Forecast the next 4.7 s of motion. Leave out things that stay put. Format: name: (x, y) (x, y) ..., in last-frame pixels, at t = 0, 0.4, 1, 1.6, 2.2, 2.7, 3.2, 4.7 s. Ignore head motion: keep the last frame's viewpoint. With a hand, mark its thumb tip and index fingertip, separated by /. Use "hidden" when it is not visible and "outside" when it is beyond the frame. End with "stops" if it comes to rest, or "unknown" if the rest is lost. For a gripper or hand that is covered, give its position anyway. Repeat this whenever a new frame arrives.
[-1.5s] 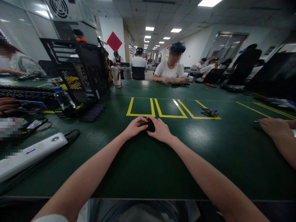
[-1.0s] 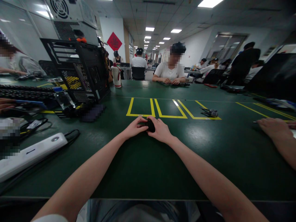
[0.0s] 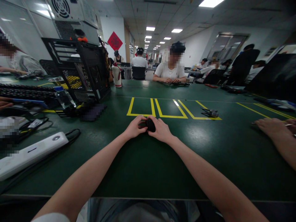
black computer mouse: (150, 125) (151, 125) (150, 125) (150, 125) (151, 124) (162, 130) (247, 169) (251, 178)
left hand: (147, 129)/(148, 121) (147, 126)/(148, 122) (148, 129)/(145, 124) (144, 128)/(145, 122) (143, 129)/(145, 124) (156, 133)/(157, 127) (219, 167)/(220, 159) (246, 187)/(238, 167)
right hand: (149, 131)/(148, 117) (149, 131)/(149, 117) (149, 131)/(149, 117) (149, 131)/(149, 117) (149, 129)/(151, 117) (159, 135)/(161, 122) (239, 174)/(240, 155) (245, 176)/(246, 168)

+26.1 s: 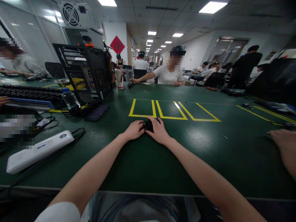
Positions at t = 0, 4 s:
black computer mouse: (148, 125) (60, 159)
left hand: (145, 130)/(147, 126) (71, 158)/(67, 148)
right hand: (147, 130)/(147, 118) (190, 163)/(185, 154)

